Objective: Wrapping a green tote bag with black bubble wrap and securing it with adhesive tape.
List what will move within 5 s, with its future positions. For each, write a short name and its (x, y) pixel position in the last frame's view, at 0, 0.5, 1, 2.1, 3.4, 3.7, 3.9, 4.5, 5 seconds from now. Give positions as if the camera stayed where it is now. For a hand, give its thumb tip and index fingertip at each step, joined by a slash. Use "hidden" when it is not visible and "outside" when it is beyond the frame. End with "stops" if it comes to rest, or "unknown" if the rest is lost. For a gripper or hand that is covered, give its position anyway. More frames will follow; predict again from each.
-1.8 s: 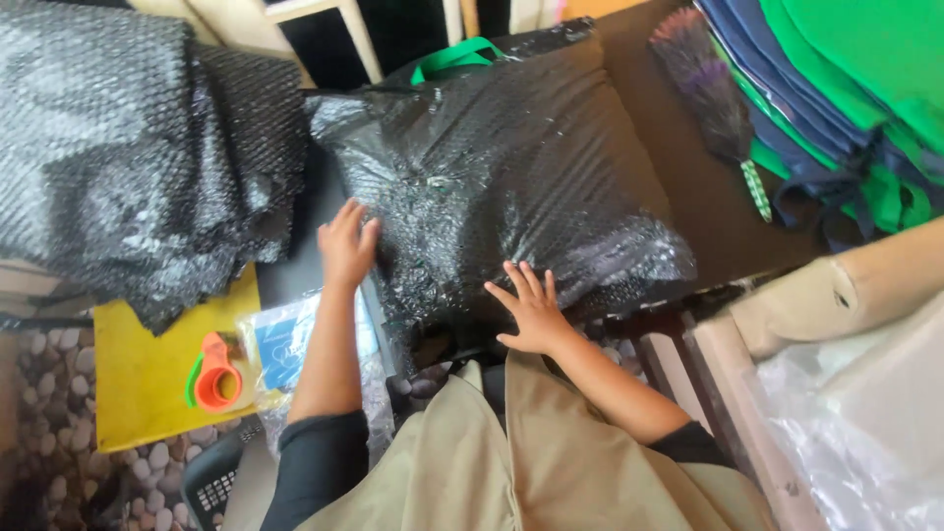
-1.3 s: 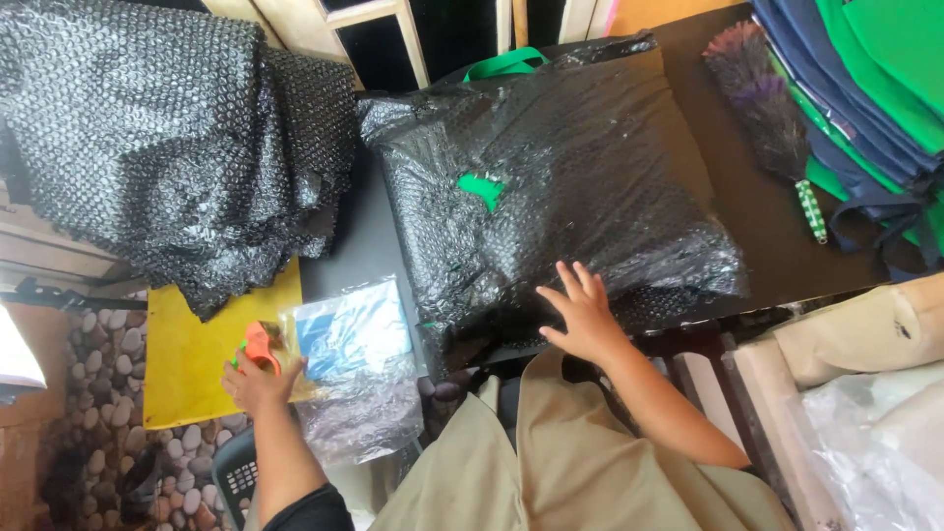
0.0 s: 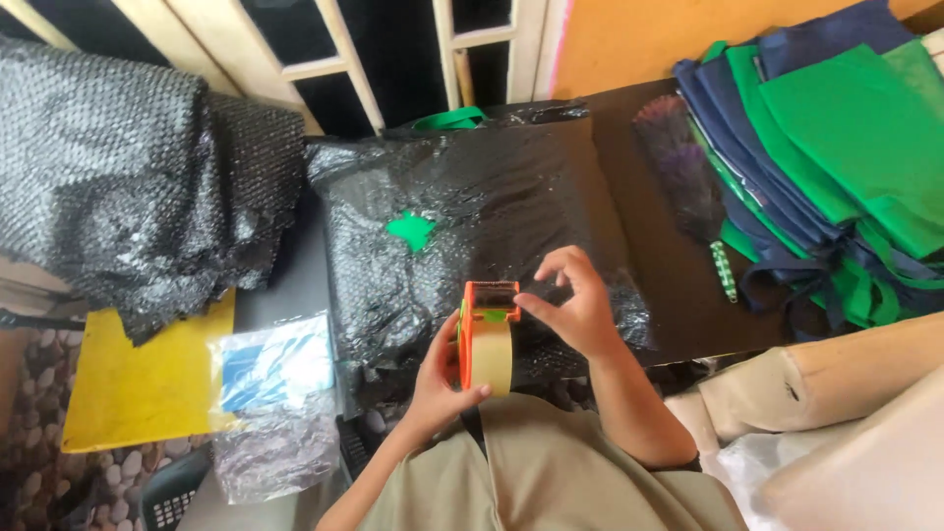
orange tape dispenser with tape roll: (488, 339) (533, 323) (516, 308) (512, 330) (490, 361) (435, 369) (284, 351) (249, 385) (249, 385)
green tote bag wrapped in black bubble wrap: (472, 248) (472, 248) (472, 248) (472, 248) (472, 248) (472, 248) (472, 248) (472, 248) (479, 225)
strip of clear tape: hidden hidden hidden hidden hidden (499, 328) (495, 292) (493, 205) (452, 192)
left hand: (490, 386)/(457, 310) (532, 369)/(491, 297) (508, 334)/(508, 329) (522, 388)/(503, 375) (482, 400)/(454, 398) (427, 417)/(408, 409) (306, 389)/(295, 391) (310, 334)/(288, 315) (408, 269)/(398, 235)
right hand: (521, 294)/(542, 281) (538, 289)/(542, 262) (536, 275)/(538, 276) (544, 309)/(558, 314) (518, 319)/(540, 328) (503, 322)/(522, 331) (496, 304)/(504, 305) (463, 254)/(472, 200) (444, 229)/(446, 190)

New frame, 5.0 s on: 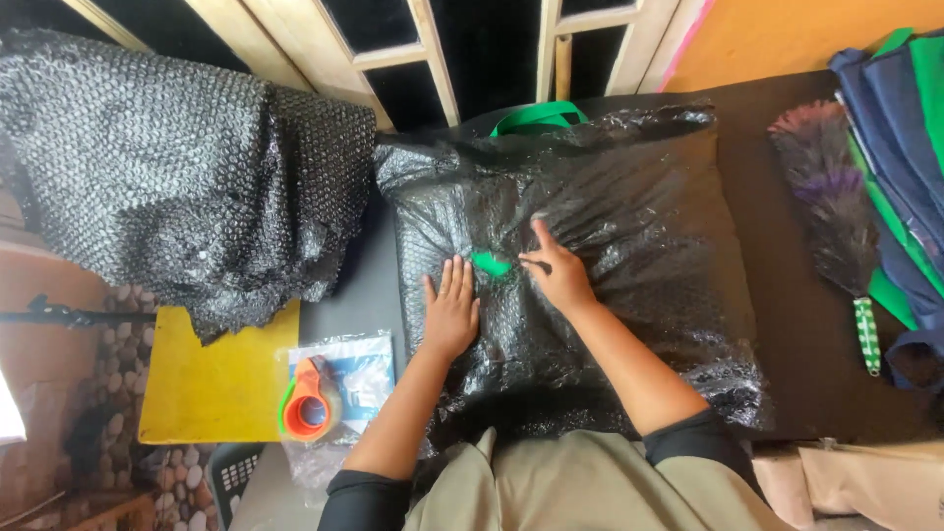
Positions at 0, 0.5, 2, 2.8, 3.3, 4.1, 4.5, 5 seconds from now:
strip of clear tape: (537, 223) (493, 229) (478, 247) (483, 255) (472, 243) (468, 242) (464, 249) (514, 256)
left hand: (477, 302)/(469, 263) (452, 285)/(435, 255) (470, 282)/(465, 255) (457, 244)/(473, 248) (457, 242)/(451, 232) (458, 255)/(454, 246) (453, 261)/(452, 244) (447, 294)/(437, 270)
right hand: (523, 263)/(531, 222) (484, 272)/(488, 232) (535, 253)/(482, 234) (536, 260)/(496, 254) (525, 258)/(488, 248) (507, 243)/(469, 236) (470, 271)/(470, 243) (523, 257)/(529, 251)

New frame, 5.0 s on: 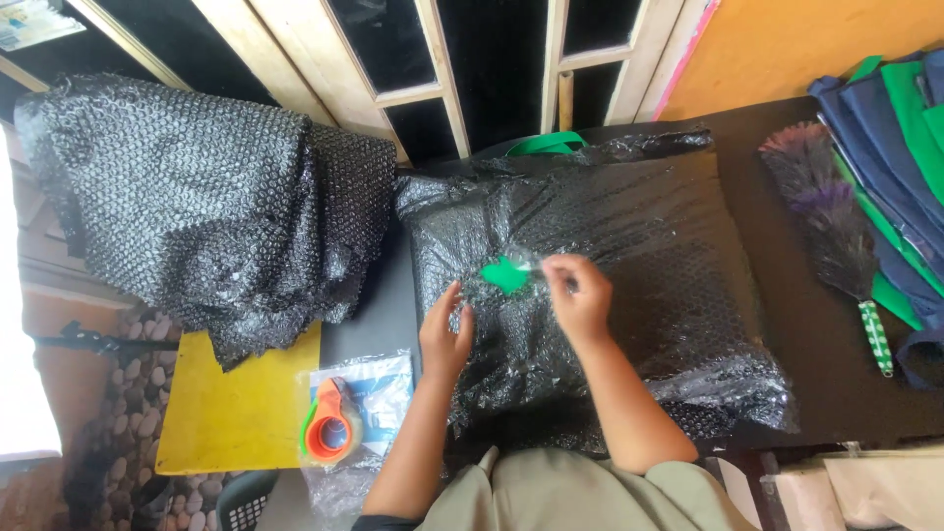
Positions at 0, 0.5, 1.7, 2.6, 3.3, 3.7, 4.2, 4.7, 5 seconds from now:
strip of clear tape: (531, 265) (525, 231) (494, 244) (483, 279) (485, 280) (485, 274) stops
left hand: (467, 305)/(457, 281) (475, 295)/(467, 265) (481, 287)/(480, 276) (480, 286)/(482, 281) (478, 283)/(481, 278) (482, 295)/(480, 278) (480, 296)/(474, 280) (482, 292)/(482, 284) (480, 292)/(483, 282)
right hand: (539, 266)/(545, 259) (533, 272)/(531, 231) (503, 280)/(497, 240) (476, 298)/(478, 275) (486, 292)/(482, 275) (483, 274)/(484, 271) (479, 272)/(490, 261) (489, 291)/(483, 271) (488, 287)/(483, 269)

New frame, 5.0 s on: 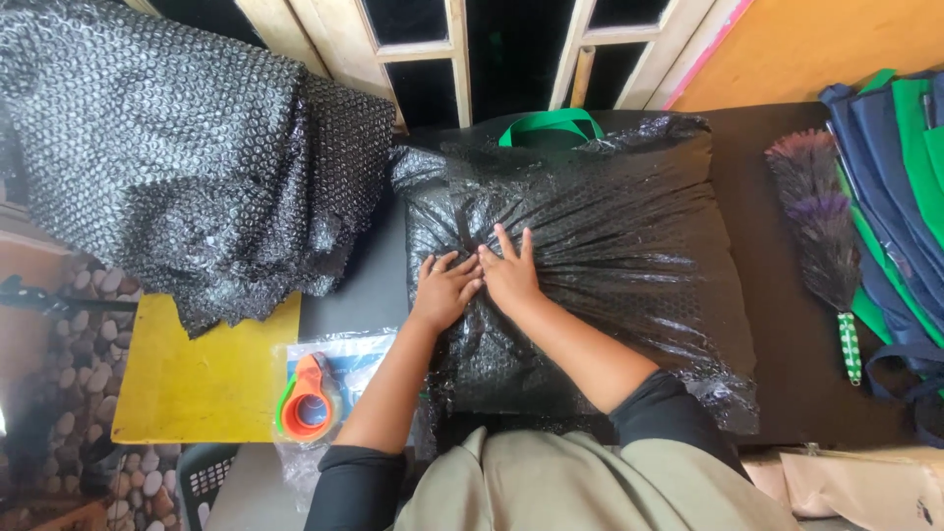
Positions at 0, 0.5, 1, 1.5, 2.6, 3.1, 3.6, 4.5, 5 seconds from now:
orange tape dispenser with tape roll: (307, 404) (307, 404) (305, 396) (463, 438) (599, 424) (566, 426) (579, 454) (497, 475) (322, 468)
strip of clear tape: (479, 257) (489, 253) (503, 263) (524, 255) stops
strip of clear tape: hidden hidden hidden hidden hidden hidden hidden (552, 386) (485, 437)
left hand: (479, 281)/(481, 271) (368, 347)/(370, 333) (337, 404)/(276, 386) (467, 478)/(416, 392) (597, 443)/(559, 407) (561, 436)/(558, 458) (593, 493)/(568, 475) (492, 521)/(466, 514) (356, 500)/(341, 472)
right hand: (486, 275)/(482, 256) (495, 274)/(482, 257) (518, 286)/(509, 273) (528, 384)/(539, 366) (610, 379)/(621, 384) (583, 384)/(594, 383) (606, 420)/(623, 421) (556, 354)/(573, 356) (504, 404)/(518, 409)

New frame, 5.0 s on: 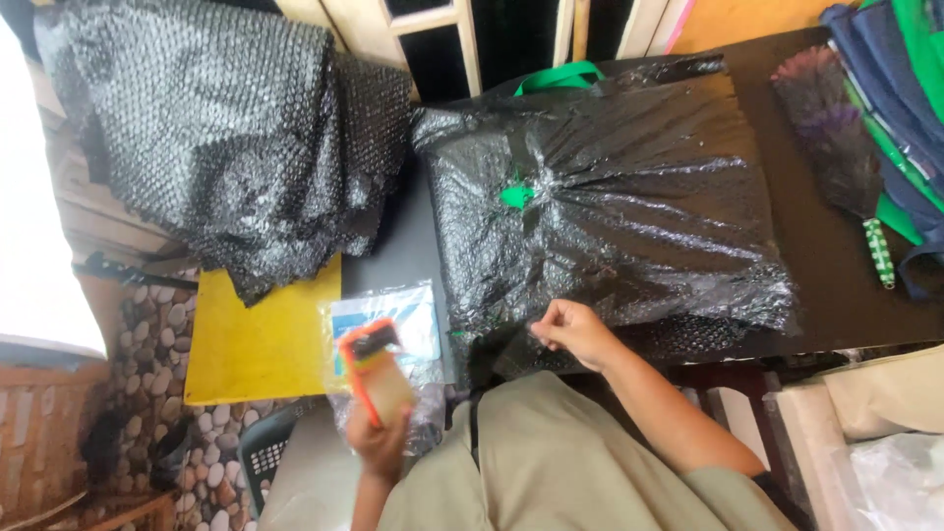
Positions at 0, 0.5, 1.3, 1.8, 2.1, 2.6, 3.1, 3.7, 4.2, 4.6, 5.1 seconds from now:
orange tape dispenser with tape roll: (375, 372) (341, 355) stops
strip of clear tape: (519, 351) (610, 193) (574, 228) (571, 185) (549, 184) (547, 177) (526, 197) (506, 191) (517, 199) (509, 202) (495, 205)
left hand: (406, 402)/(391, 380) (391, 327)/(361, 323) (520, 242)/(506, 246) (532, 213)/(526, 201) (512, 200)/(521, 183) (503, 208)/(504, 186) (509, 203)/(519, 190) (507, 200)/(504, 208) (491, 200)/(499, 205) (481, 206)/(489, 213) (484, 209)/(477, 224)
right hand: (534, 321)/(548, 323) (644, 186)/(641, 187) (600, 206)/(604, 214) (596, 179)/(600, 178) (578, 181)/(584, 184) (558, 175)/(564, 174) (569, 171)/(556, 190) (521, 191)/(526, 189) (525, 199)/(535, 197) (512, 214)/(526, 208) (502, 217)/(511, 216)

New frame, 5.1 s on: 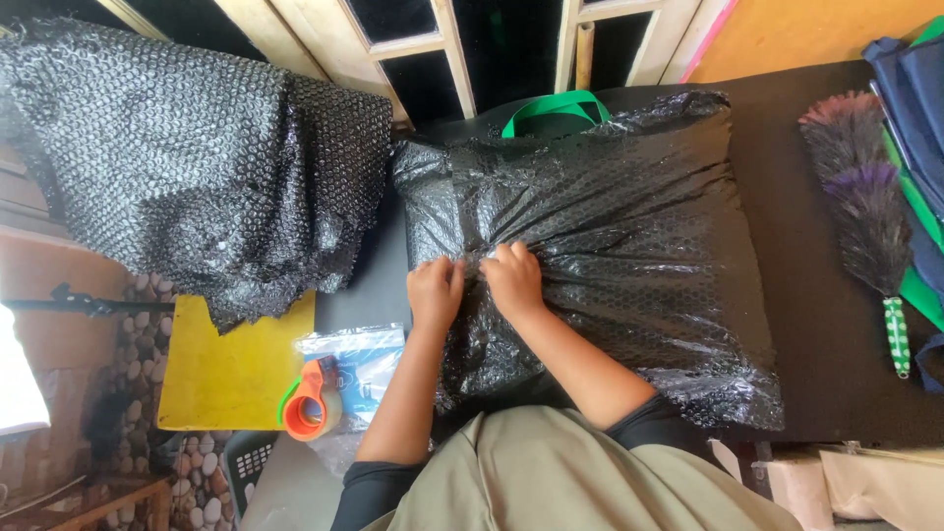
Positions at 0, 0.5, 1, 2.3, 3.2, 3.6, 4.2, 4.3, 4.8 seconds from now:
green tote bag wrapped in black bubble wrap: (583, 261) (588, 267) (588, 261) (580, 257) (577, 257) (567, 270) (571, 280) (570, 272) (594, 250)
strip of clear tape: (472, 261) (468, 263) (457, 268) (448, 266) (473, 258) stops
left hand: (460, 263)/(451, 280) (469, 289)/(455, 272) (454, 285)/(447, 272) (448, 276)/(435, 264) (446, 331)/(414, 290) (450, 397)/(411, 355) (450, 415)/(428, 391) (448, 409)/(416, 380) (461, 328)/(437, 321)
right hand: (480, 270)/(490, 271) (485, 264)/(480, 258) (474, 268)/(470, 260) (455, 269)/(459, 273) (529, 362)/(525, 358) (615, 399)/(614, 379) (605, 410)/(604, 395) (632, 397)/(630, 382) (761, 347)/(795, 311)

